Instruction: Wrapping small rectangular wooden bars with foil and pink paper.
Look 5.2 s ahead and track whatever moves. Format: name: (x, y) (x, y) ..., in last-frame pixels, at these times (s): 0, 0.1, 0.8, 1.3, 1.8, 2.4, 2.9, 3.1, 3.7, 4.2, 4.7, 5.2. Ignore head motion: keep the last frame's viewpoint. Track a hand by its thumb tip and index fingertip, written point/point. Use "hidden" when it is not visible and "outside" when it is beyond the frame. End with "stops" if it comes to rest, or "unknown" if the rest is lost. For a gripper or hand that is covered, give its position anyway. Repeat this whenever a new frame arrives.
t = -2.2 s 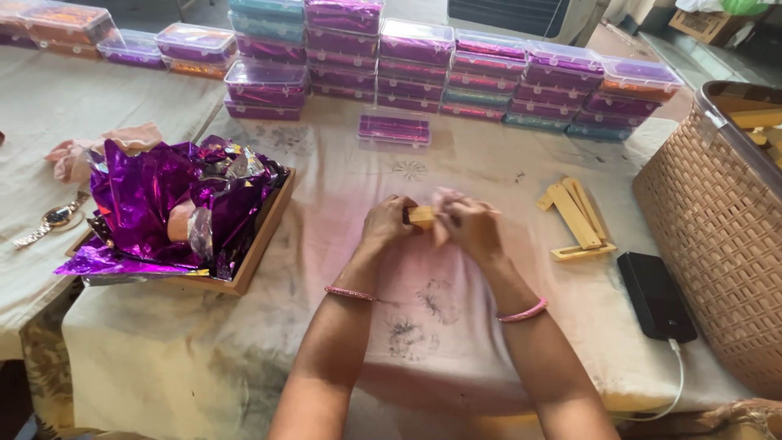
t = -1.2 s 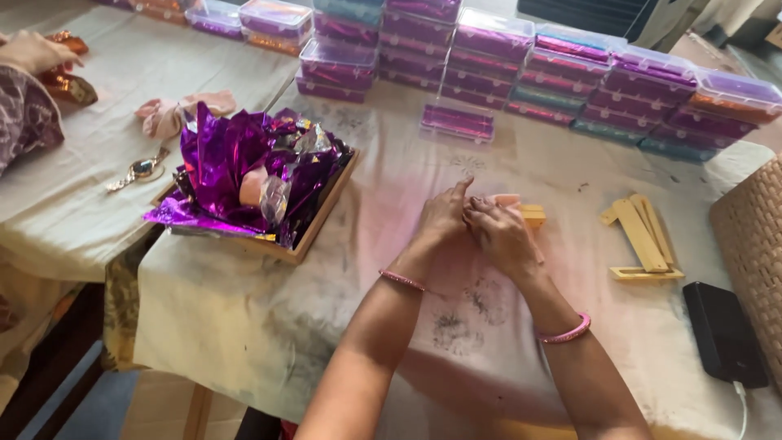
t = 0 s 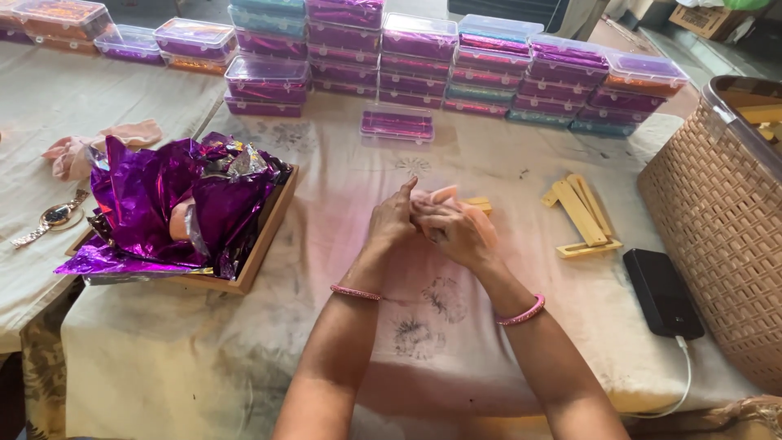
bundle of yellow wooden bars: (457, 208) (456, 210) (458, 210) (457, 208) (447, 163) (451, 165) (448, 202) (454, 213) (447, 213) (459, 214) (461, 215) (444, 216)
pink wiping cloth: (450, 205) (448, 208) (451, 206) (480, 195) (432, 190) (458, 184) (473, 198) (476, 203) (488, 193) (451, 198) (453, 201) (487, 207)
left hand: (424, 226)/(413, 176) (423, 223)/(412, 177) (419, 224)/(413, 172) (446, 223)/(440, 179) (430, 185)/(446, 179) (445, 195)/(445, 174) (441, 208)/(422, 168) (443, 223)/(435, 196) (429, 227)/(421, 202) (424, 225)/(416, 188) (420, 225)/(414, 187) (426, 231)/(419, 183)
right hand: (427, 225)/(418, 213) (432, 226)/(419, 220) (428, 224)/(434, 190) (487, 197)/(487, 182) (423, 234)/(437, 186) (447, 201)/(476, 168) (478, 206)/(476, 198) (486, 207)/(469, 195) (476, 201)/(474, 190) (425, 219)/(415, 206) (425, 224)/(416, 212) (451, 210)/(453, 200)

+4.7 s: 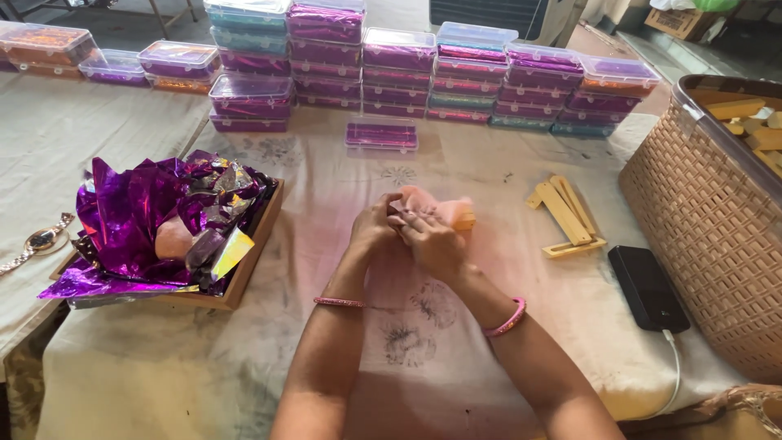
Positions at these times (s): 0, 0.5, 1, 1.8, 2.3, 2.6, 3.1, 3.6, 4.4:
bundle of yellow wooden bars: (445, 221) (428, 223) (436, 222) (441, 217) (448, 225) (461, 224) (470, 223) (401, 178) (396, 178)
pink wiping cloth: (435, 208) (469, 213) (481, 211) (463, 194) (473, 170) (483, 182) (479, 191) (407, 204) (403, 212)
left hand: (405, 233)/(397, 195) (411, 239)/(402, 192) (421, 238)/(408, 185) (432, 231)/(437, 204) (441, 212)/(452, 200) (457, 231)/(464, 212) (463, 230)/(468, 207) (386, 186)/(411, 179) (387, 189)/(416, 186)
right hand: (408, 232)/(399, 220) (434, 217)/(436, 207) (466, 204)/(467, 199) (472, 204)/(467, 194) (454, 205)/(465, 169) (501, 192)/(502, 177) (510, 190)/(498, 179) (407, 240)/(396, 212) (398, 260)/(388, 224)

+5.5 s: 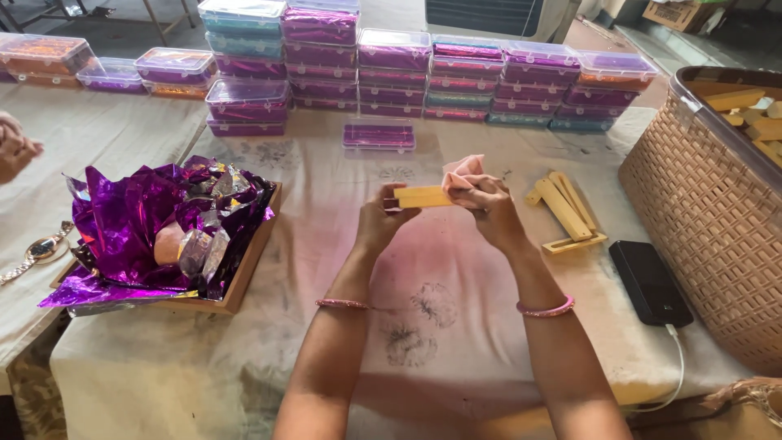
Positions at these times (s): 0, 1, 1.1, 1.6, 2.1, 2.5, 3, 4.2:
bundle of yellow wooden bars: (430, 196) (429, 219) (435, 218) (431, 219) (429, 219) (443, 218) (425, 216) (427, 221)
pink wiping cloth: (464, 175) (452, 192) (432, 201) (471, 194) (473, 191) (424, 199) (452, 196) (442, 199)
left hand: (416, 207)/(401, 181) (415, 234)/(403, 211) (411, 230)/(401, 214) (413, 234)/(404, 214) (412, 235)/(396, 196) (409, 223)/(396, 191) (411, 232)/(401, 210) (412, 232)/(408, 209)
right hand: (462, 202)/(452, 188) (433, 205)/(429, 196) (415, 217)/(407, 207) (441, 209)/(451, 205) (440, 206)/(445, 192) (403, 234)/(399, 219) (419, 221)/(417, 192) (427, 221)/(422, 204)

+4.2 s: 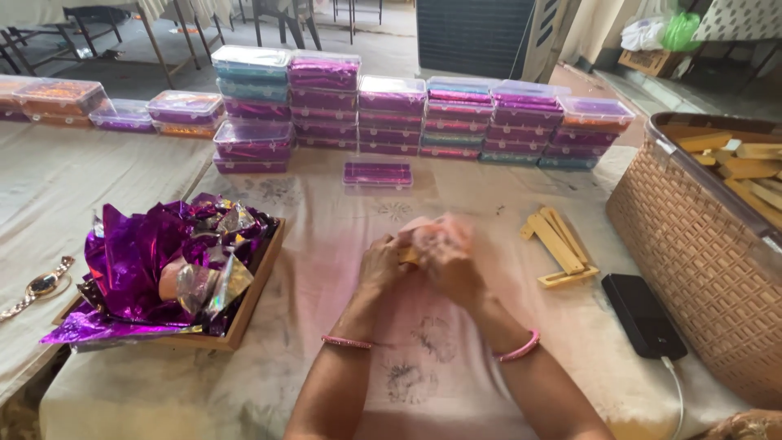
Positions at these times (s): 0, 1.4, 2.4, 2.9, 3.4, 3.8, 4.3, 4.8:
bundle of yellow wooden bars: (425, 254) (430, 253) (438, 258) (436, 258) (426, 260) (437, 262) (424, 216) (454, 254)
pink wiping cloth: (440, 233) (442, 232) (469, 225) (450, 229) (435, 230) (452, 236) (427, 236) (508, 232)
left hand: (410, 265)/(407, 243) (417, 272)/(404, 226) (418, 275)/(409, 251) (418, 275)/(409, 238) (411, 264)/(411, 218) (430, 273)/(428, 243) (411, 237)/(423, 232) (438, 257)/(445, 250)
right hand: (426, 255)/(421, 239) (446, 250)/(442, 244) (476, 244)/(476, 232) (460, 248)/(458, 239) (424, 258)/(421, 237) (453, 243)/(456, 240) (424, 268)/(422, 264) (512, 225)/(514, 219)

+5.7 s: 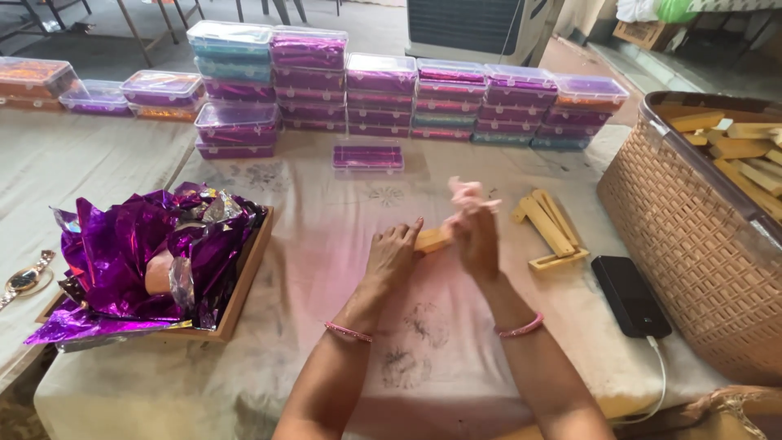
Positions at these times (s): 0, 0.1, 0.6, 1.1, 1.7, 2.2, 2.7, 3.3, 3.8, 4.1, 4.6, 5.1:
bundle of yellow wooden bars: (429, 241) (429, 239) (430, 233) (413, 246) (413, 246) (413, 246) (413, 246) (413, 246) (413, 246) (413, 246) (437, 234) (456, 197)
pink wiping cloth: (469, 200) (430, 217) (489, 209) (506, 214) (502, 220) stops
purple and silver foil sheet: hidden hidden hidden hidden hidden (225, 248) (228, 253) (336, 178) (383, 203) (389, 206) (373, 186) (415, 231)
left hand: (423, 252)/(420, 219) (419, 257)/(414, 226) (416, 254)/(407, 229) (376, 248)/(366, 223) (178, 268)/(174, 252) (182, 260)/(180, 255) (173, 262)/(172, 251) (222, 231)/(210, 204) (389, 212)/(376, 212) (388, 213)/(352, 183) (366, 212)/(364, 206) (416, 264)/(422, 255)
right hand: (454, 218)/(458, 202) (421, 237)/(423, 218) (478, 206)/(479, 202) (468, 219)/(490, 197) (278, 280)/(262, 274) (246, 239)/(234, 237) (264, 258)/(266, 261) (403, 212)/(396, 215) (427, 240)/(425, 238) (426, 243)/(426, 241) (432, 243)/(444, 218) (455, 215)/(476, 192)

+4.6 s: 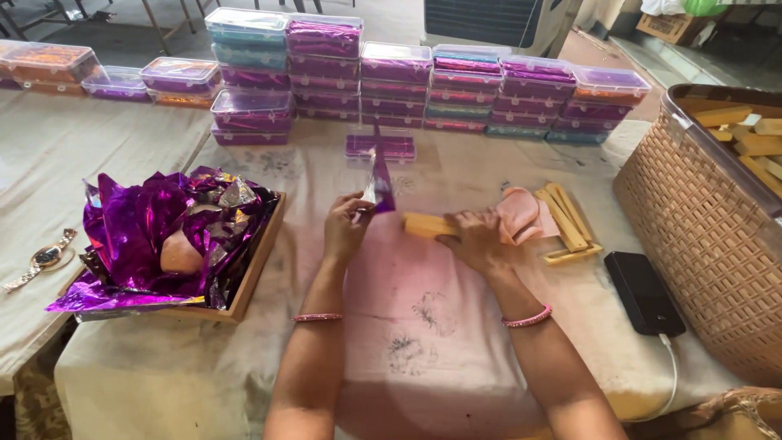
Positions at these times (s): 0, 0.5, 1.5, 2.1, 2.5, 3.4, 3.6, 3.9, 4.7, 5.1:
bundle of yellow wooden bars: (440, 229) (459, 191) (450, 212) (375, 200) (441, 230) (420, 234) (420, 232) (417, 238) (422, 227) (417, 234)
purple and silver foil sheet: (379, 181) (419, 225) (409, 209) (432, 221) (419, 220) stops
left hand: (371, 206)/(369, 200) (419, 258)/(425, 249) (403, 238)/(409, 224) (425, 275)/(432, 254) (424, 249)/(425, 223) (411, 266)/(391, 197) (411, 264)/(388, 196) (412, 249)/(399, 203) (385, 232)/(395, 207) (400, 222)/(401, 220)
right hand: (436, 238)/(448, 214) (458, 210)/(479, 188) (452, 214)/(450, 215) (385, 213)/(387, 198) (441, 235)/(453, 224) (436, 244)/(430, 223) (436, 246)/(434, 219) (431, 242)/(428, 225) (432, 241)/(427, 216) (431, 239)/(430, 223)

